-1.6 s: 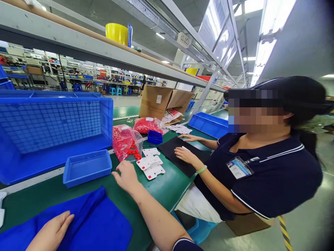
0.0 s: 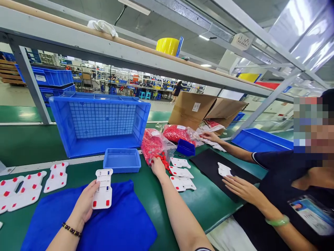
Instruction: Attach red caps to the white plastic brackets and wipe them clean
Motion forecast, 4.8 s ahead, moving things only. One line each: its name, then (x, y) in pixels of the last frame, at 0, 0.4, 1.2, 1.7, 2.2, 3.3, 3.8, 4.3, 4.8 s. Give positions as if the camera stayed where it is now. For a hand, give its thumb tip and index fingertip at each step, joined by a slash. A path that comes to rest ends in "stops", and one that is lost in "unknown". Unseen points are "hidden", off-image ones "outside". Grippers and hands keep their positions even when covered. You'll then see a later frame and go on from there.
white plastic bracket with red caps: (103, 189) (108, 194) (106, 190) (106, 190) (107, 191) (110, 191) (113, 186) (123, 214) (119, 216)
small red cap: hidden (153, 161) (133, 160) (131, 159) (132, 164) (111, 194) hidden hidden hidden
left hand: (103, 184)/(104, 179) (107, 188)/(107, 181) (101, 184)/(103, 181) (99, 185)/(100, 190) (99, 184)/(100, 191) (104, 191)/(105, 193) (108, 194)/(108, 199) (120, 230)/(116, 203) (115, 228)/(114, 213)
right hand: (152, 163)/(151, 161) (153, 160)/(152, 159) (135, 160)/(133, 161) (131, 158)/(131, 159) (132, 164)/(131, 165) (111, 192)/(112, 190) (118, 186)/(120, 183) (123, 206)/(125, 198) (123, 224)/(123, 211)

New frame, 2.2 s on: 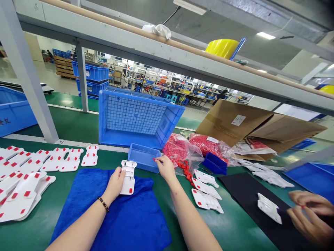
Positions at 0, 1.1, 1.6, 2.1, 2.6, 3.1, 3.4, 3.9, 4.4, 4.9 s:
white plastic bracket with red caps: (128, 177) (132, 177) (136, 174) (140, 201) (137, 201) (138, 200) (139, 199) (143, 198) (141, 193) (139, 194)
small red cap: (156, 160) (136, 181) hidden hidden hidden hidden hidden hidden hidden hidden
left hand: (127, 169)/(126, 174) (131, 176)/(130, 178) (134, 179)/(132, 183) (140, 213)/(138, 190) (135, 210)/(135, 197) (136, 209)/(136, 200) (136, 212)/(138, 190) (140, 210)/(143, 188) (137, 200)/(142, 187) (139, 206)/(137, 190)
right hand: (156, 160)/(154, 161) (137, 179)/(137, 177) (143, 176)/(144, 174) (145, 194)/(147, 188) (142, 210)/(143, 199) (142, 210)/(143, 200) (142, 205)/(145, 194) (178, 166)/(178, 163) (174, 168)/(175, 166) (180, 170)/(179, 169)

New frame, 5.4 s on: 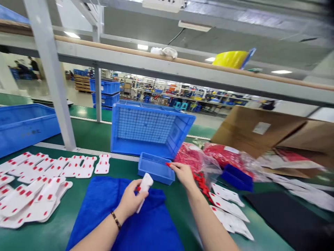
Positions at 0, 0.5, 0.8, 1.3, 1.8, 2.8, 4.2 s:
white plastic bracket with red caps: (144, 192) (134, 183) (135, 184) (137, 185) (140, 188) (145, 191) (157, 214)
small red cap: (169, 165) (162, 170) (163, 164) (170, 170) (172, 172) (155, 179) (162, 209)
left hand: (148, 193)/(146, 182) (134, 176)/(139, 178) (134, 175)/(140, 177) (137, 176)/(141, 177) (139, 178)/(145, 180) (148, 185)/(150, 181) (155, 227)/(160, 212)
right hand: (172, 166)/(169, 166) (163, 169)/(162, 170) (163, 165)/(162, 166) (172, 169)/(170, 170) (173, 172)/(170, 173) (157, 180)/(157, 181) (164, 232)/(162, 209)

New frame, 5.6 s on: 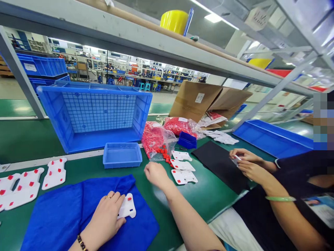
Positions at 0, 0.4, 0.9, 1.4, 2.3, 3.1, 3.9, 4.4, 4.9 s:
white plastic bracket with red caps: (124, 207) (123, 208) (111, 197) (105, 193) (122, 195) (115, 204) (116, 206) (118, 193) (120, 206)
small red cap: hidden hidden hidden (149, 154) (132, 157) (119, 194) (118, 198) hidden hidden
left hand: (122, 219)/(127, 199) (122, 219)/(126, 200) (115, 191)/(118, 183) (104, 184)/(111, 183) (107, 197)/(112, 195) (107, 187)/(107, 192) (108, 190)/(110, 193) (107, 195)/(113, 195) (122, 223)/(118, 203)
right hand: (146, 171)/(146, 172) (166, 156)/(166, 156) (158, 154)/(156, 149) (149, 153)/(148, 153) (132, 156)/(132, 157) (121, 193)/(121, 194) (117, 199)/(121, 193) (128, 196)/(127, 193) (129, 213)/(120, 196)

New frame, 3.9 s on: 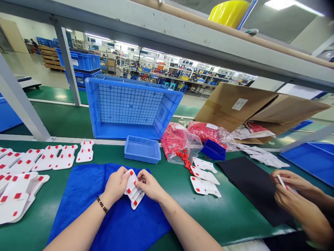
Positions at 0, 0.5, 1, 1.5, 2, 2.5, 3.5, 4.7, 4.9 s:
white plastic bracket with red caps: (134, 189) (137, 178) (136, 190) (138, 192) (139, 192) (139, 189) (139, 186) (123, 175) (125, 177)
small red cap: hidden hidden hidden hidden hidden hidden (178, 155) (149, 147) (147, 150)
left hand: (129, 173)/(129, 177) (128, 177)/(133, 178) (136, 205)/(134, 187) (137, 201)/(136, 190) (136, 201)/(136, 189) (138, 202)/(136, 181) (137, 193)/(138, 183) (123, 165)/(128, 165) (124, 165)/(127, 168)
right hand: (135, 184)/(138, 180) (146, 184)/(145, 181) (143, 199)/(137, 182) (143, 201)/(140, 187) (143, 203)/(140, 186) (143, 190)/(142, 180) (179, 156)/(176, 155) (151, 149)/(148, 148) (147, 151)/(146, 151)

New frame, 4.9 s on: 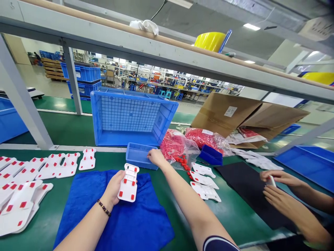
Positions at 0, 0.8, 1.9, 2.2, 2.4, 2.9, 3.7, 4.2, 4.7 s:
white plastic bracket with red caps: (128, 183) (131, 190) (134, 196) (134, 196) (135, 197) (136, 197) (138, 196) (139, 196) (141, 197)
small red cap: (148, 157) (148, 155) (140, 188) (141, 190) (141, 189) hidden hidden hidden hidden
left hand: (128, 171)/(130, 174) (130, 181)/(130, 186) (132, 187)/(131, 193) (134, 188)/(132, 193) (133, 188)/(132, 192) (134, 191)/(133, 193) (142, 206)/(138, 191) (138, 206)/(138, 194) (140, 205)/(139, 196)
right hand: (148, 157)/(147, 158) (149, 154)/(148, 155) (142, 186)/(141, 190) (143, 188)/(142, 191) (143, 189)/(142, 192) (143, 190)/(139, 186) (150, 201)/(142, 184) (146, 203)/(143, 192) (146, 204)/(142, 192)

